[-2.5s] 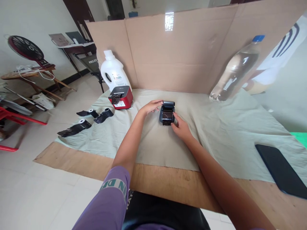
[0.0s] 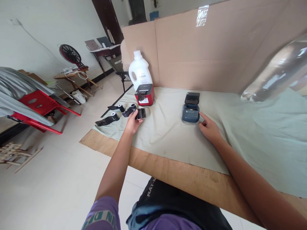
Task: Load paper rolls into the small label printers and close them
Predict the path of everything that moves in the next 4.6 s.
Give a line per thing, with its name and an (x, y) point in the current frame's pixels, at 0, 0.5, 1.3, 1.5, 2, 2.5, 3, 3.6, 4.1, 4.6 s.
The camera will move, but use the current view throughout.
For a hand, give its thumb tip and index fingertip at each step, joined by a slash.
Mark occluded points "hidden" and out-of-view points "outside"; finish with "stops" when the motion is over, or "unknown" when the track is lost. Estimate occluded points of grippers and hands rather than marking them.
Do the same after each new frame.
black paper roll with white core: (141, 114) (132, 114) (132, 113) (132, 114) (133, 116) (130, 119) stops
black paper roll with white core: (131, 109) (131, 109) (131, 109) (131, 109) (131, 109) (134, 108) (181, 111) (190, 110) (192, 111) (193, 114)
left hand: (138, 110)/(139, 112) (137, 113)/(132, 111) (133, 114)/(132, 110) (132, 115)/(134, 112) (136, 119)/(132, 110) (137, 106)/(136, 104) (177, 103)/(177, 101) (186, 112)/(184, 105) (189, 115)/(190, 111) (190, 115)/(190, 112)
right hand: (200, 124)/(199, 113) (200, 124)/(199, 113) (199, 124)/(199, 113) (199, 124)/(199, 114) (198, 124)/(199, 114) (198, 123)/(198, 114) (189, 103)/(185, 104) (193, 104)/(190, 103) (196, 106)/(193, 106) (197, 100)/(196, 96)

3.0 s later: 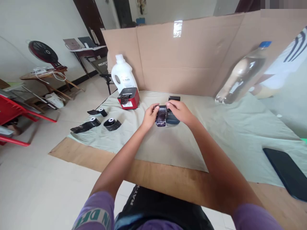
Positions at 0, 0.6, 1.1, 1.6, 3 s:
dark blue portable label printer: (173, 115) (173, 115) (173, 115) (174, 114) (236, 111)
black paper roll with white core: (162, 114) (171, 112) (173, 113) (174, 115) hidden
left hand: (158, 106)/(159, 105) (169, 114)/(167, 108) (171, 117)/(172, 114) (172, 118)/(172, 115) (238, 124)/(231, 112)
right hand: (169, 107)/(165, 108) (174, 107)/(172, 106) (178, 109)/(175, 109) (177, 103)/(177, 99) (254, 110)/(241, 111)

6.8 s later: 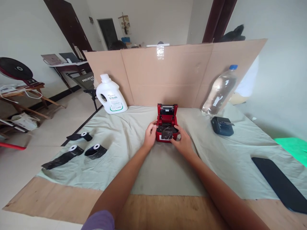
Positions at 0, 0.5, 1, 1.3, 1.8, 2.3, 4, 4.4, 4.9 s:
black paper roll with white core: (96, 151) (96, 151) (96, 151) (96, 151) (96, 151) (96, 151) (131, 130) (163, 124) (168, 126)
black paper roll with white core: (167, 132) (167, 132) (165, 127) (163, 123) (151, 125) (119, 123) (102, 134) stops
right hand: (171, 137)/(174, 126) (171, 119)/(168, 118) (163, 124)/(168, 124) (165, 112)/(169, 116) (156, 113)/(159, 117) (122, 118)/(124, 119) (138, 127)/(139, 122) (168, 119)/(163, 117) (168, 120)/(164, 119)

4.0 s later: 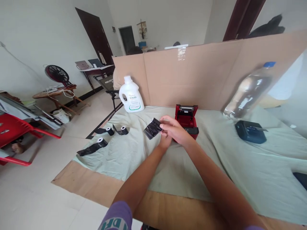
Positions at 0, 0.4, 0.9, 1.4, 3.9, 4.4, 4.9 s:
dark blue portable label printer: (250, 132) (250, 132) (250, 132) (250, 132) (250, 132) (250, 132) (244, 131)
red and black label printer: (187, 123) (188, 125) (188, 125) (187, 126) (135, 114) stops
black paper roll with white core: (154, 128) (183, 124) (187, 126) (191, 129) (131, 115) stops
left hand: (172, 126)/(173, 124) (181, 128)/(183, 121) (183, 132)/(190, 130) (185, 134)/(192, 132) (129, 122)/(127, 113) (177, 147)/(180, 141) (184, 159)/(191, 152)
right hand: (161, 124)/(162, 121) (187, 120)/(182, 117) (186, 121)/(183, 120) (199, 111)/(195, 112) (146, 128)/(149, 118) (255, 146)/(270, 144) (235, 128)/(249, 127)

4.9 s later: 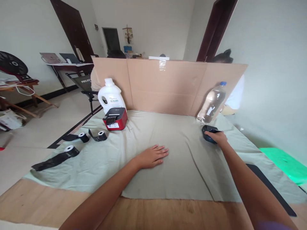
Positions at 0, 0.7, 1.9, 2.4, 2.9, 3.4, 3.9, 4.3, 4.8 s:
dark blue portable label printer: (210, 134) (163, 133) (162, 136) (162, 135) (162, 136) (161, 133) stops
black paper roll with white core: hidden hidden hidden hidden hidden (162, 127) (164, 130) (165, 129) (106, 143)
left hand: (163, 162)/(170, 154) (160, 164)/(166, 162) (155, 132)/(154, 134) (156, 133)/(154, 133) (157, 131)/(158, 129) (160, 122)/(158, 125) (161, 132)/(164, 130) (164, 129)/(165, 126) (107, 144)/(104, 139)
right hand: (204, 132)/(214, 131) (156, 134)/(168, 131) (159, 144)/(168, 128) stops

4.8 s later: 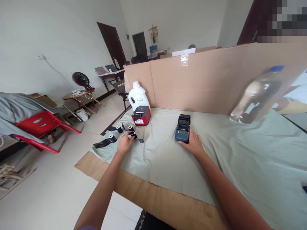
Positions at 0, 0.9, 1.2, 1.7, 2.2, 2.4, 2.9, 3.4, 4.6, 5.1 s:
black paper roll with white core: (130, 129) (132, 119) (177, 127) (179, 125) (182, 130) (182, 131) (182, 130) (182, 135) (182, 138) (182, 142)
left hand: (134, 136)/(132, 132) (136, 120)/(135, 115) (176, 126)/(174, 119) (179, 128)/(175, 119) (181, 140)/(178, 133) (181, 140)/(179, 133) (182, 141)/(180, 134) (183, 142)/(182, 137) (182, 145)/(184, 146) (182, 127)/(181, 134)
right hand: (180, 140)/(189, 127) (181, 135)/(189, 124) (182, 119)/(178, 118) (179, 126)/(177, 123) (184, 125)/(182, 122) stops

